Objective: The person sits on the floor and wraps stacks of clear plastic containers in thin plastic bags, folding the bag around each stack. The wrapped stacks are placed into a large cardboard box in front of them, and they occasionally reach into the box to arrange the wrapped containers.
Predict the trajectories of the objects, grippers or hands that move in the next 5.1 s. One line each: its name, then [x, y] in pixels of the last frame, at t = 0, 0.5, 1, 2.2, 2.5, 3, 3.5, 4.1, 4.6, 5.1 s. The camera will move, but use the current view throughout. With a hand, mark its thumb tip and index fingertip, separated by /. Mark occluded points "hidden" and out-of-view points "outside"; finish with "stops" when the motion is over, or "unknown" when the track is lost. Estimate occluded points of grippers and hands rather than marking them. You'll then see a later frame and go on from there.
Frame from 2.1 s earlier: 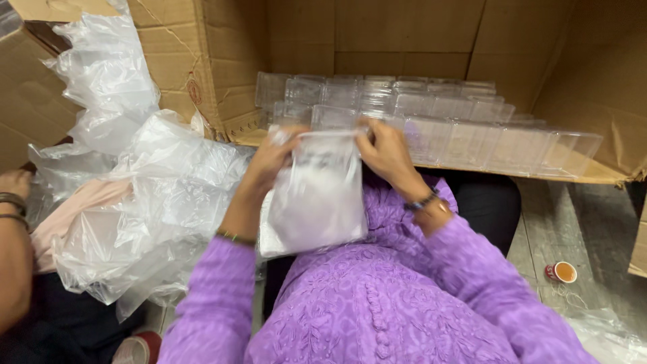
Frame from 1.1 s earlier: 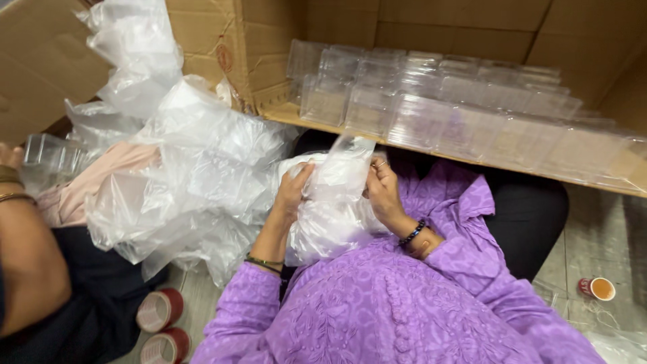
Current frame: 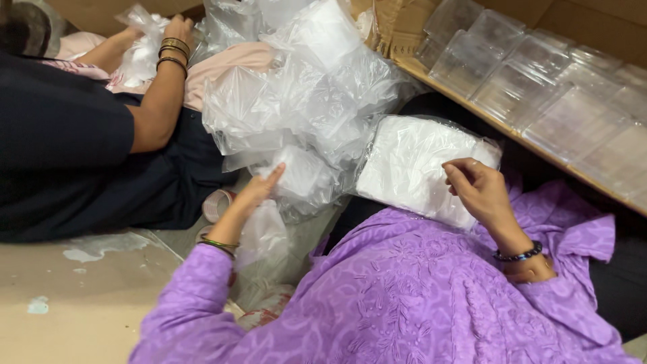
clear plastic container with thin bag: hidden hidden hidden [547, 129] [535, 121] [425, 142] [416, 145] [496, 110] [477, 147] [478, 153]
bunch of thin plastic bags: [261, 238] [383, 191] [441, 169] [474, 130] [468, 129] [375, 148] [389, 162] [439, 182] [414, 188] [419, 181]
left hand: [288, 172]/[282, 180] [401, 121]/[418, 108] [446, 118]/[467, 124] [516, 91]/[521, 90] [511, 82]/[511, 92] [406, 117]/[407, 121] [396, 125]/[400, 125] [444, 168]/[447, 170] [467, 152]/[478, 120] [463, 166]/[468, 114]
right hand: [449, 170]/[443, 165] [419, 169]/[420, 152] [476, 156]/[475, 154] [589, 130]/[602, 121] [585, 122]/[577, 126] [466, 129]/[459, 137] [445, 151]/[444, 159] [512, 128]/[493, 112] [480, 160]/[507, 133] [457, 188]/[501, 132]

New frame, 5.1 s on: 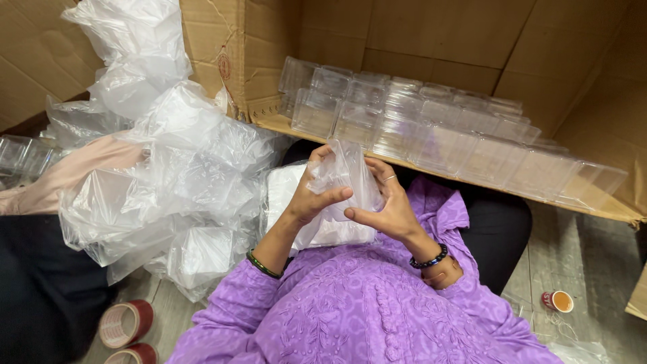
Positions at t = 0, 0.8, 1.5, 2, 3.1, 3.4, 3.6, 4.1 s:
clear plastic container with thin bag: [347, 182] [347, 194] [346, 193] [323, 199] [201, 242] stops
bunch of thin plastic bags: [318, 217] [344, 247] [341, 239] [328, 245] [337, 173] [370, 179] [377, 183] [380, 192]
left hand: [346, 193]/[336, 150] [342, 212]/[334, 154] [349, 202]/[336, 156] [323, 210]/[301, 182] [312, 129]/[335, 129] [372, 160]/[374, 159] [380, 170]/[375, 166] [386, 176]/[381, 174]
right hand: [348, 213]/[363, 157] [350, 225]/[362, 175] [351, 213]/[363, 182] [329, 226]/[339, 183] [359, 192]/[364, 175] [395, 173]/[395, 168] [406, 176]/[404, 179] [415, 175]/[411, 181]

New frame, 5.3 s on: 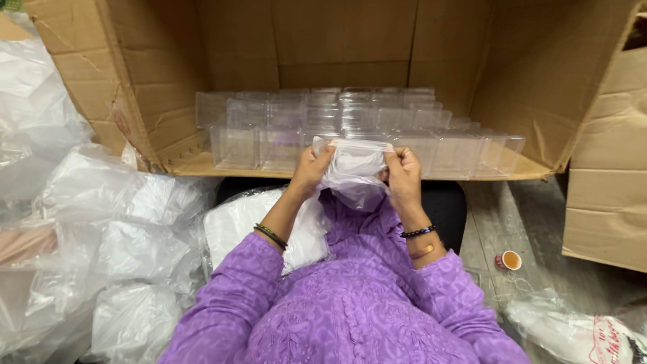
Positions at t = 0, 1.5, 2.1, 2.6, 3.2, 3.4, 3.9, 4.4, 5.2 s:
clear plastic container with thin bag: [357, 165] [130, 320] stops
clear plastic container with thin bag: hidden hidden hidden hidden hidden hidden [396, 159] [377, 185] [73, 232]
bunch of thin plastic bags: [349, 190] [202, 199] [253, 180] [294, 192] [321, 212] [321, 236] [394, 187] [347, 210] [25, 303]
left hand: [335, 142]/[339, 148] [180, 198]/[192, 184] [213, 153]/[239, 140] [301, 184]/[298, 172] [306, 191]/[313, 200] [290, 223]/[296, 231] [378, 129]/[378, 136] [353, 154]/[355, 164] [69, 247]/[79, 283]
right hand: [388, 147]/[385, 155] [285, 206]/[280, 192] [302, 270]/[299, 262] [322, 178]/[317, 173] [345, 183]/[342, 192] [371, 222]/[367, 219] [426, 145]/[428, 143] [401, 165]/[397, 172] [329, 197]/[331, 194]

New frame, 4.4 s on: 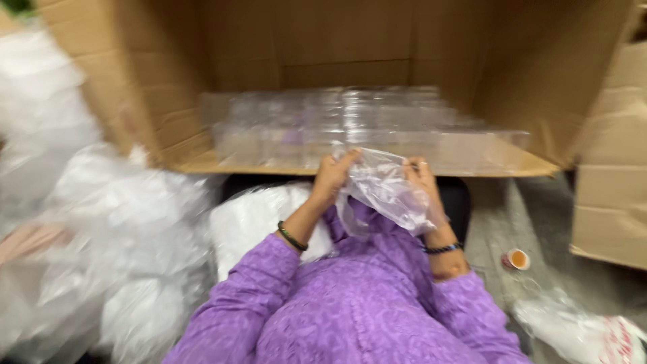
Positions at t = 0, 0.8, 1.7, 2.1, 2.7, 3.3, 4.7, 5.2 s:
clear plastic container with thin bag: [382, 182] [86, 229] [133, 203] [133, 203] [133, 203] [133, 203] hidden hidden
clear plastic container with thin bag: hidden hidden hidden hidden hidden [435, 159] [335, 225] [297, 204]
bunch of thin plastic bags: [352, 207] [41, 297] [294, 193] [314, 198] [333, 199] [382, 188] [319, 270] hidden
left hand: [357, 152]/[359, 161] [82, 243]/[92, 278] [267, 165]/[288, 158] [311, 179]/[312, 178] [334, 178]/[336, 193] [407, 140]/[412, 138] [325, 187]/[333, 194] [279, 210]/[280, 213]
right hand: [405, 162]/[401, 169] [333, 194]/[336, 191] [310, 203]/[308, 184] [354, 176]/[351, 164] [361, 175]/[357, 185] [463, 153]/[466, 146] [364, 186]/[366, 191] [405, 147]/[432, 130]

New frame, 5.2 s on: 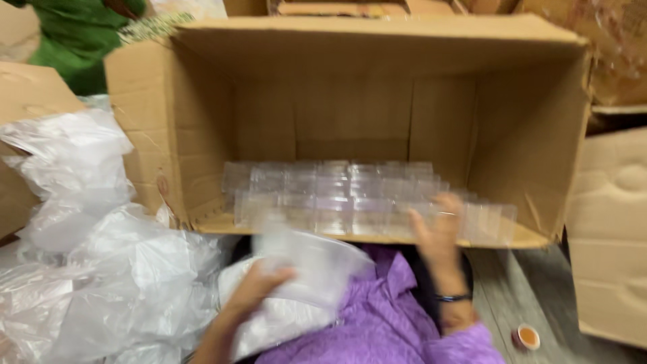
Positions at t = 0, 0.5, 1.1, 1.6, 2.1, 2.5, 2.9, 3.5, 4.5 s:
clear plastic container with thin bag: [308, 268] [117, 266] [116, 284] [116, 284] [116, 284] [116, 284] [116, 284] [116, 284] hidden
clear plastic container with thin bag: hidden hidden hidden hidden hidden hidden hidden [372, 221] [235, 301]
bunch of thin plastic bags: hidden hidden hidden [324, 247] [338, 257] [350, 250] [352, 282] [370, 229] hidden
left hand: [286, 275]/[287, 278] [102, 260]/[98, 282] [109, 280]/[80, 273] [309, 221]/[319, 213] [342, 244]/[343, 245] [345, 237]/[351, 242] [338, 260]/[347, 270] [352, 199]/[352, 196] [225, 317]/[235, 325]
right hand: [408, 218]/[431, 203] [470, 217]/[508, 195] [352, 223]/[387, 187] [337, 261]/[337, 253] [356, 249]/[355, 246] [369, 240]/[365, 240] [384, 252]/[380, 261] [397, 201]/[394, 211] [341, 265]/[340, 265]

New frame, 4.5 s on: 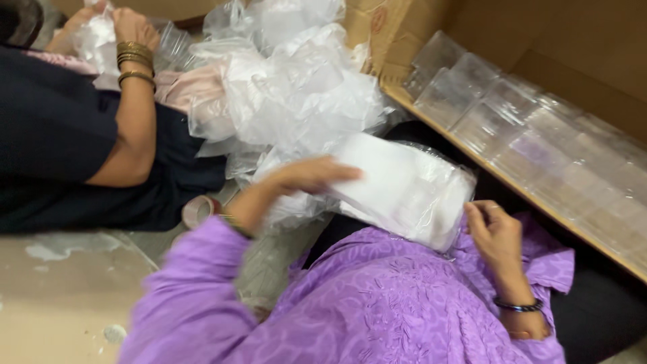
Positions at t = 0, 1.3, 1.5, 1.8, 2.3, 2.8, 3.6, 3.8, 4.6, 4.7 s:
clear plastic container with thin bag: [369, 172] [353, 96] stops
bunch of flat white plastic bags: hidden hidden hidden hidden [412, 198] [610, 146] [555, 247] [553, 240] [506, 170] [504, 164]
left hand: [355, 178]/[354, 190] [417, 207]/[406, 155] [417, 207]/[407, 156] [421, 208]/[407, 151] [422, 215]/[412, 153] [419, 213]/[408, 149] [474, 305]/[532, 312] [481, 215]/[509, 167] [492, 124]/[509, 120] [485, 113]/[502, 108]
right hand: [472, 210]/[470, 210] [434, 184]/[438, 179] [432, 182]/[437, 180] [440, 184]/[441, 185] [447, 185]/[445, 187] outside [625, 228]/[614, 208] [614, 216]/[597, 213] [520, 233]/[514, 193] [538, 240]/[521, 193]

